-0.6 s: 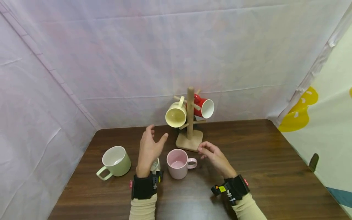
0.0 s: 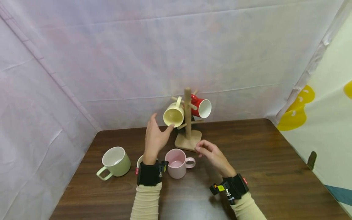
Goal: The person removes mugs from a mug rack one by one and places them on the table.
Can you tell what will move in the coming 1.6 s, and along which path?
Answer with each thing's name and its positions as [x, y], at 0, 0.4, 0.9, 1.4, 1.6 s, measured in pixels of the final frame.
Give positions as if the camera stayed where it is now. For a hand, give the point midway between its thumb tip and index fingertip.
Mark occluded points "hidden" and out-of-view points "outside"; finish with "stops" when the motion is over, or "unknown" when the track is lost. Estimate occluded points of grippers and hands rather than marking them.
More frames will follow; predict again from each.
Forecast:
left hand: [163, 118] [169, 117] [173, 114] [175, 112] [176, 112]

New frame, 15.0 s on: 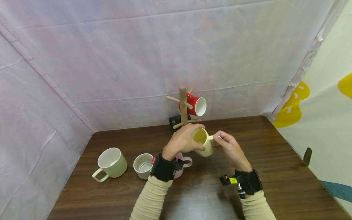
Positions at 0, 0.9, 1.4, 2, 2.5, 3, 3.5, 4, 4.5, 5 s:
left hand: [203, 138] [203, 138] [197, 138] [189, 140] [186, 142] [183, 144] [180, 144] [178, 145] [176, 145] [174, 144]
right hand: [212, 139] [212, 139] [213, 138] [215, 138] [216, 138] [217, 138] [220, 139] stops

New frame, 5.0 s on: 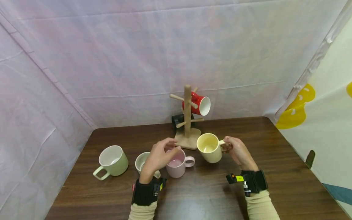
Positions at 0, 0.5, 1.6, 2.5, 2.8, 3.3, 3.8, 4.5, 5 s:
pale yellow mug: [210, 148] [210, 149] [206, 150] [203, 152] stops
right hand: [224, 142] [222, 142] [219, 144] [216, 147] [216, 147] [216, 147] [216, 148] [216, 149] [217, 150]

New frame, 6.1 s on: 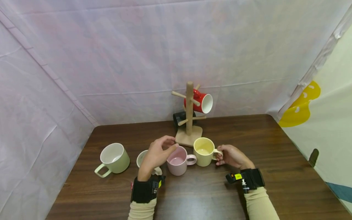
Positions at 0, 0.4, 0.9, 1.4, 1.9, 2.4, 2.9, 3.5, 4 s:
right hand: [217, 152] [216, 152] [215, 151] [215, 150] [217, 146] [218, 144] [219, 142] [219, 140] unknown

